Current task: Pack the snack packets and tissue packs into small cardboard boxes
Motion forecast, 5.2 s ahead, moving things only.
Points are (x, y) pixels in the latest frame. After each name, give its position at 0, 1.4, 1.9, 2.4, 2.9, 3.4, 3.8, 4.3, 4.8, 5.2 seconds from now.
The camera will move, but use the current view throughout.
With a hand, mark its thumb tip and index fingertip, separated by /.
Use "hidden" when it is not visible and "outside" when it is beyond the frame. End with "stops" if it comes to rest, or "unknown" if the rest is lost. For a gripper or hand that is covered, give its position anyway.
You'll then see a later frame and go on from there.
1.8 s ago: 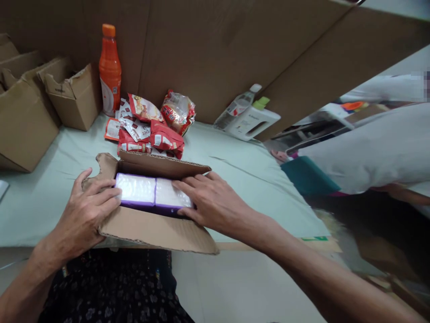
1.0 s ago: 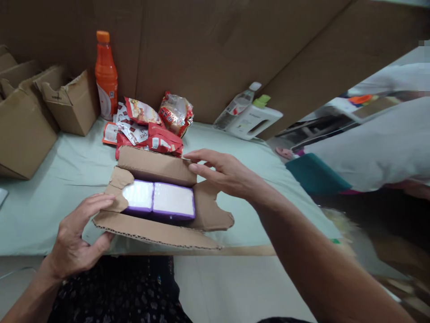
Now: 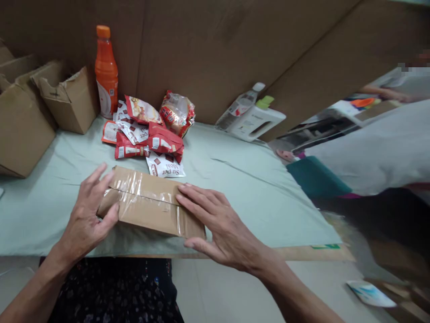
small cardboard box: (151, 205) (279, 138) (273, 143) stops
small cardboard box: (67, 99) (67, 99) (67, 99) (74, 106) (51, 177) (117, 201) (119, 201) (135, 195) (129, 193) (132, 219)
clear and red rice cracker bag: (178, 113) (178, 113) (178, 113) (178, 113) (178, 113) (178, 113) (178, 113) (189, 103) (226, 69) (132, 171)
left hand: (115, 201)/(120, 175) (140, 212)/(145, 198) (128, 213)/(127, 190) (78, 99)/(73, 90) (13, 193)/(23, 188) (66, 226)/(79, 226) (69, 224)/(81, 226) (80, 216)/(94, 214) (83, 213)/(93, 213) (82, 214)/(89, 219)
right hand: (182, 240)/(173, 192) (291, 134)/(291, 136) (178, 161)/(182, 151) (177, 172)/(181, 165) (176, 170)/(179, 162) (177, 187)/(164, 180) (177, 145)/(179, 134) unknown

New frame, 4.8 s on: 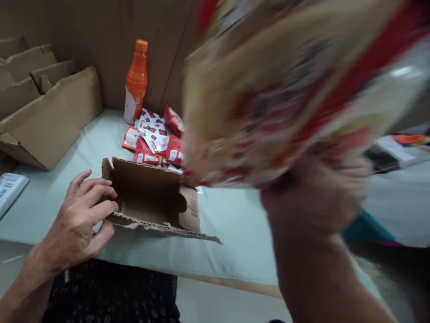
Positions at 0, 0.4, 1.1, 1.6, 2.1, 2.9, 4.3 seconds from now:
small cardboard box: (153, 201) (153, 232) (153, 228) (159, 197) (159, 194) (158, 191) (369, 256)
clear and red rice cracker bag: (289, 94) (167, 182) (150, 194) (149, 205) (149, 205) (149, 205) hidden
left hand: (107, 213)/(118, 215) (108, 215)/(113, 220) (109, 212)/(117, 210) (110, 215)/(122, 202) (107, 209)/(118, 199) (114, 198)/(123, 177) (174, 232)/(183, 221)
right hand: (265, 141)/(238, 138) (217, 197)/(206, 202) (189, 200)/(193, 215) (195, 198)/(177, 199) (198, 218)/(186, 209) (201, 191)/(187, 189) (390, 283)/(410, 264)

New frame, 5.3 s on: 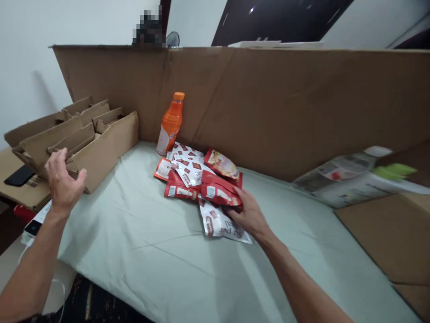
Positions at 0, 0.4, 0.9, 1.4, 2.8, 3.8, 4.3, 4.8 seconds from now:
small cardboard box: (104, 151) (112, 184) (208, 256) (204, 251) (174, 285) (232, 270) (213, 273) (206, 286)
red snack bag: (220, 190) (254, 213) (264, 213) (272, 214) hidden (195, 262) (193, 265) (190, 268)
white patterned snack pouch: (189, 173) (189, 173) (189, 173) (223, 198) (234, 203) (221, 204) (229, 211) (253, 298)
left hand: (82, 166)/(67, 148) (88, 200)/(96, 196) (132, 248)/(148, 262) (129, 250)/(143, 250) (144, 250)/(149, 254) (154, 268)/(177, 269) (150, 267)/(165, 274) (155, 269)/(171, 274)
right hand: (227, 202)/(228, 185) (273, 228)/(265, 211) (276, 228)/(282, 211) (219, 227)/(210, 210) unknown

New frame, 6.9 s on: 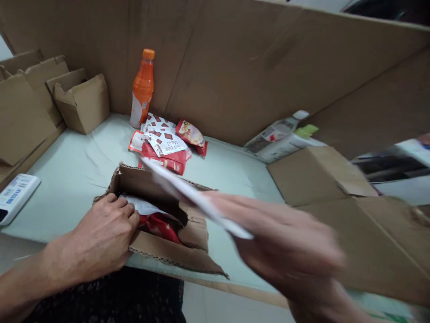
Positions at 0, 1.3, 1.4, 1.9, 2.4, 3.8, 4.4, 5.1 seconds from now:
small cardboard box: (165, 223) (161, 211) (161, 207) (253, 210) (304, 165) (290, 168) stops
small cardboard box: (82, 101) (82, 101) (82, 101) (82, 101) (82, 101) hidden (129, 192) (142, 202)
red snack bag: (167, 161) (167, 161) (167, 161) (167, 161) (167, 161) (167, 161) (192, 170) (200, 210)
left hand: (125, 236)/(134, 230) (119, 202)/(129, 192) (116, 201)/(128, 192) (155, 213)/(164, 194) (148, 219)/(156, 207) unknown
right hand: (213, 222)/(185, 206) (184, 266)/(178, 215) (178, 249)/(170, 209) (257, 241)/(265, 214) (292, 172)/(312, 166) (170, 196)/(164, 191) (198, 173)/(194, 176) (191, 216)/(199, 195)

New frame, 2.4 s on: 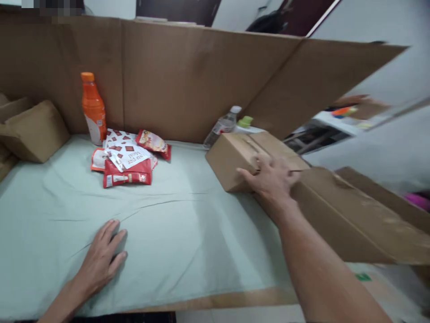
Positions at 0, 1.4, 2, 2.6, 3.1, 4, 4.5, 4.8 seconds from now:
small cardboard box: (241, 161) (230, 167) stops
small cardboard box: (35, 131) hidden (79, 230) (93, 239) (96, 230) (116, 240) (127, 245) (131, 245)
red snack bag: (128, 175) (128, 175) (151, 187) (166, 226) (204, 148) (95, 239) (98, 248) (105, 257)
right hand: (240, 167)/(253, 158) (139, 216)/(134, 211) (158, 187)/(158, 189) (161, 234)/(166, 209) (194, 193)/(195, 172) (119, 234)/(118, 231) (112, 240)/(117, 248) (122, 241)/(120, 254)

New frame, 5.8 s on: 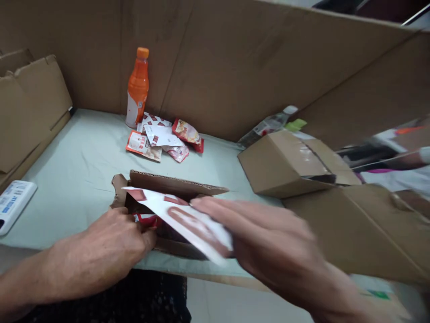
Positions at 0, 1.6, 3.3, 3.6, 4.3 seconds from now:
red snack bag: (146, 221) (169, 226) stops
white patterned snack pouch: (162, 136) (158, 203) (158, 202) (158, 202) hidden
white patterned snack pouch: (155, 121) (155, 121) hidden hidden (148, 198)
left hand: (135, 236)/(149, 251) (132, 241)/(140, 245) (136, 237)/(143, 240) (134, 236)/(142, 239) (135, 235)/(141, 237)

